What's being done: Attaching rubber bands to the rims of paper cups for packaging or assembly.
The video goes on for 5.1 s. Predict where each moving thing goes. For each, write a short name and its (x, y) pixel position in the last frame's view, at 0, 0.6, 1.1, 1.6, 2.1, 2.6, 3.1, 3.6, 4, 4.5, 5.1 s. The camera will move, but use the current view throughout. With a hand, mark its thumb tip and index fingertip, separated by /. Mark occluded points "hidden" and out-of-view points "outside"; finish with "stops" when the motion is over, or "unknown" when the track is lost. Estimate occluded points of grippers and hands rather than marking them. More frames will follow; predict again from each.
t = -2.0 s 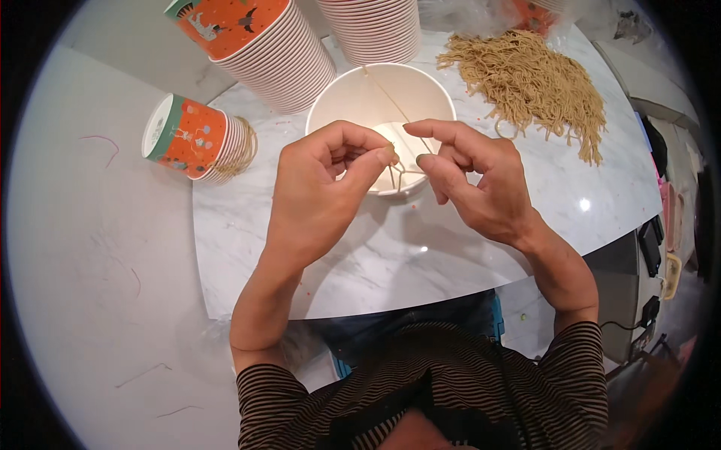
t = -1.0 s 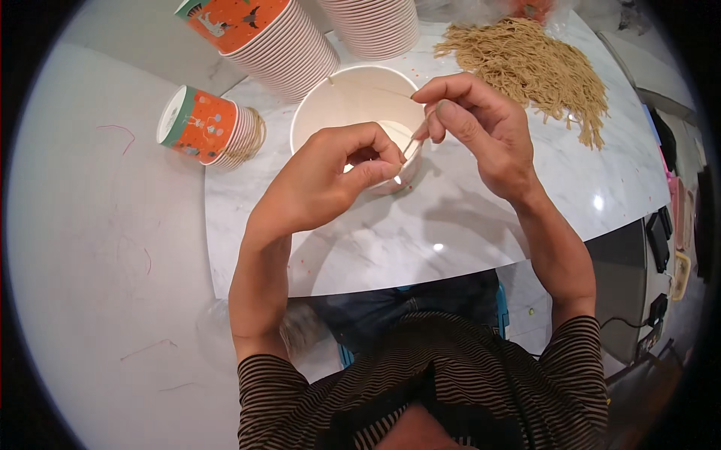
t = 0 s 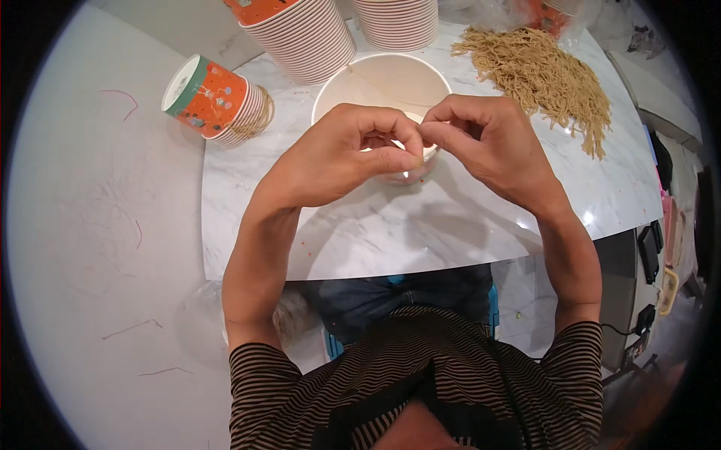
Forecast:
orange printed paper bucket: (385, 112) (396, 116) (406, 114) (414, 112) (426, 114) (426, 115) (431, 118) (430, 117) (438, 118) (445, 119) (454, 118)
tan string handle: (415, 107) (432, 124) (439, 115) (433, 111) (448, 118) (428, 102) (472, 162) (447, 115) (476, 139) (467, 124) (475, 123)
left hand: (410, 159)/(411, 160) (435, 144)/(430, 149) (420, 112)/(424, 126) (443, 147)/(444, 146) (457, 169)/(462, 157) (461, 147)/(461, 145) (465, 150)/(461, 146) (468, 167)/(469, 152) (469, 158)/(462, 135) (473, 164)/(475, 156) (481, 164)/(482, 155)
right hand: (433, 131)/(434, 129) (446, 128)/(445, 126) (459, 149)/(457, 141) (476, 146)/(473, 142) (479, 152)/(474, 158) (474, 166)/(473, 165) (480, 167)/(477, 163) (480, 160)/(478, 158) (486, 165)/(482, 160) (489, 168)/(486, 162) (493, 171)/(500, 164)

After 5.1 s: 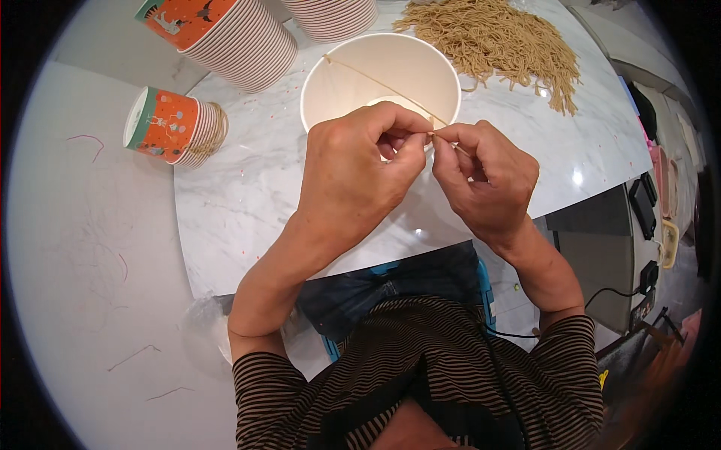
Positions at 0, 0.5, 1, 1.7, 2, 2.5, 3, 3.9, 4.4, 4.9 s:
tan string handle: (406, 98) (402, 98) (406, 100) (415, 106) (421, 104) (430, 103) (431, 106) (421, 105) stops
left hand: (419, 140)/(420, 130) (418, 144)/(417, 132) (413, 142)/(414, 131) (413, 140)/(417, 96) (416, 140)/(420, 94) (417, 133)/(414, 96) (419, 144)/(412, 108) (428, 152)/(422, 132) stops
right hand: (437, 145)/(442, 136) (440, 140)/(442, 131) (433, 150)/(437, 139) (436, 144)/(437, 139) (439, 139)/(439, 135) (444, 145)/(446, 137) (448, 151)/(448, 145) (448, 155)/(450, 153) (448, 153)/(450, 152) (446, 165)/(448, 158)

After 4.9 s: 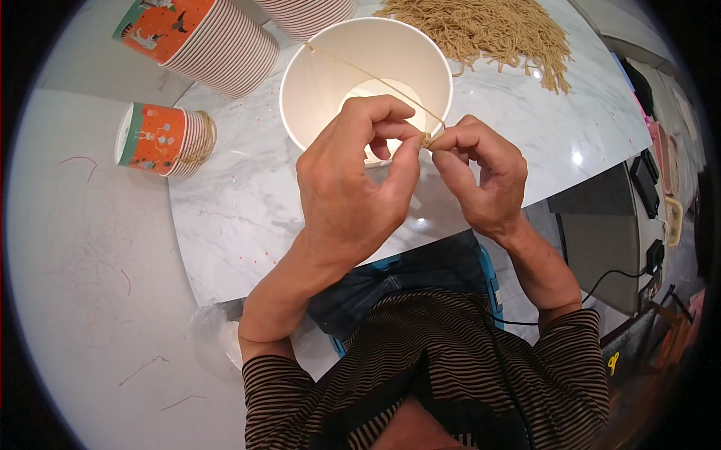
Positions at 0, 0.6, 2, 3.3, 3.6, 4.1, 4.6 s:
orange printed paper bucket: (367, 90) (376, 84) (384, 73) (393, 65) (393, 66) (397, 62) (400, 65)
tan string handle: (403, 94) (418, 89) (457, 68) (471, 81) (471, 82) (465, 75) (464, 76)
left hand: (410, 142)/(402, 117) (411, 131)/(399, 102) (432, 117)/(439, 110) (439, 122)/(442, 113) (439, 120)/(442, 115) (428, 120)/(437, 118) (425, 122)/(428, 118)
right hand: (436, 154)/(437, 147) (448, 144)/(444, 108) (470, 118)/(468, 115) (476, 112)/(467, 115) (480, 109)/(473, 118) (481, 106)/(477, 121) (476, 117)/(468, 119)

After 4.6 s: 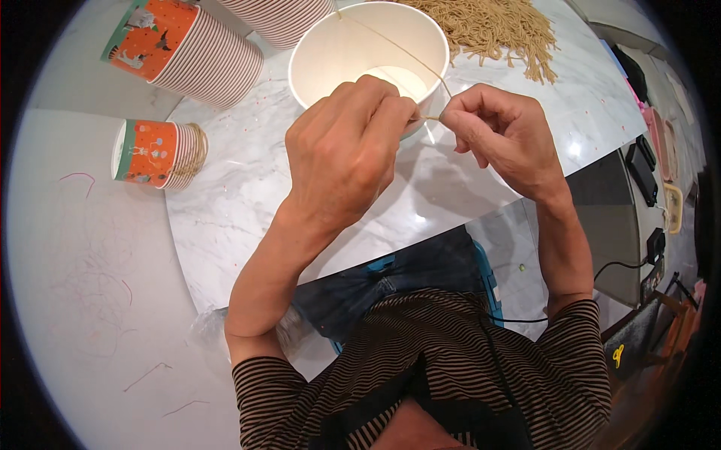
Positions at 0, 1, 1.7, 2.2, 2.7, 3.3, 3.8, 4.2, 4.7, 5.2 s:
orange printed paper bucket: (370, 67) (370, 67) (343, 83) (349, 86) (389, 74) (317, 122) (249, 170) (127, 134) (114, 143) (139, 144)
tan string handle: (435, 73) (455, 61) (423, 70) (464, 62) (472, 76) (362, 78) (279, 120) hidden hidden hidden
left hand: (399, 122)/(400, 119) (409, 125)/(403, 120) (408, 129)/(406, 120) (395, 139)/(395, 134) (382, 131)/(385, 125) (273, 96)/(275, 81) (215, 128)/(223, 124) (147, 186)/(142, 185) (172, 174)/(154, 175) (172, 172)/(148, 178)
right hand: (450, 113)/(444, 116) (453, 105)/(455, 98) (429, 104)/(434, 102) (454, 104)/(464, 97) (496, 84)/(499, 64) (427, 124)/(416, 84) (344, 132)/(322, 97) (115, 59)/(146, 55) (87, 98)/(107, 94) (113, 102)/(132, 98)

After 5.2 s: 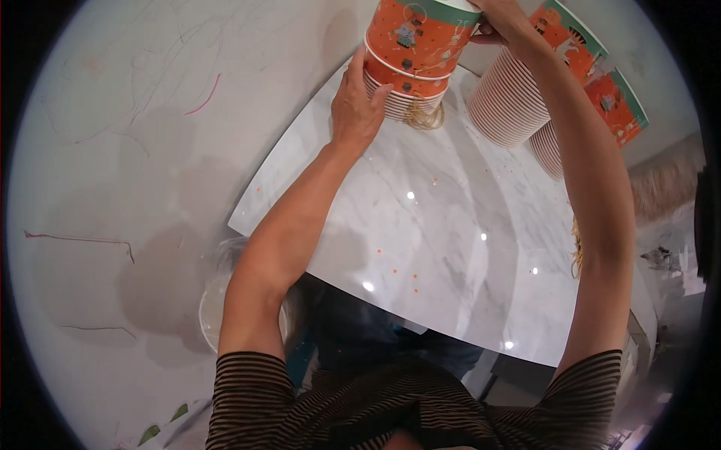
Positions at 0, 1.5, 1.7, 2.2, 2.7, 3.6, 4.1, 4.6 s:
orange printed paper bucket: (614, 107) (614, 107) (614, 107) (614, 107) (621, 122) (612, 113) (642, 119) (605, 202)
left hand: (388, 85)/(362, 51) (378, 80)/(358, 68) (367, 81)/(346, 68) (345, 81)/(338, 73) (559, 172)/(581, 164) (580, 160)/(596, 146) (588, 165)/(599, 151) (596, 241)/(615, 223)
right hand: outside/(470, 14) (454, 57)/(451, 61) (461, 120)/(464, 106) (578, 195)/(578, 187) (640, 128)/(643, 121) (632, 106)/(633, 103) unknown

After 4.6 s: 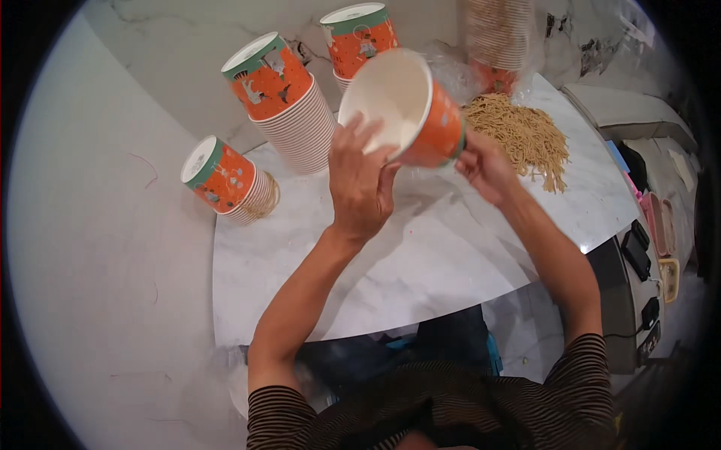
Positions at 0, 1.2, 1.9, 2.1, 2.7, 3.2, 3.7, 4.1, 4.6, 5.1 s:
orange printed paper bucket: (403, 112) (377, 200) stops
tan string handle: hidden hidden hidden hidden hidden hidden hidden (490, 143) (451, 267) (425, 266)
left hand: (399, 160)/(378, 135) (392, 253)/(381, 233) (408, 281)/(417, 275) (456, 284)/(471, 268) (470, 143)/(460, 133) (475, 119)/(463, 110) (466, 116)/(463, 116) (503, 148)/(503, 150) (449, 263)/(448, 266) (418, 260)/(423, 262)
right hand: (466, 125)/(452, 129) (428, 235)/(428, 232) (479, 136)/(482, 133) (491, 129)/(492, 136) (485, 133)/(479, 128) (485, 137)/(481, 134) (490, 125)/(490, 112) (483, 138)/(481, 120) (492, 127)/(491, 116) (444, 229)/(433, 219)

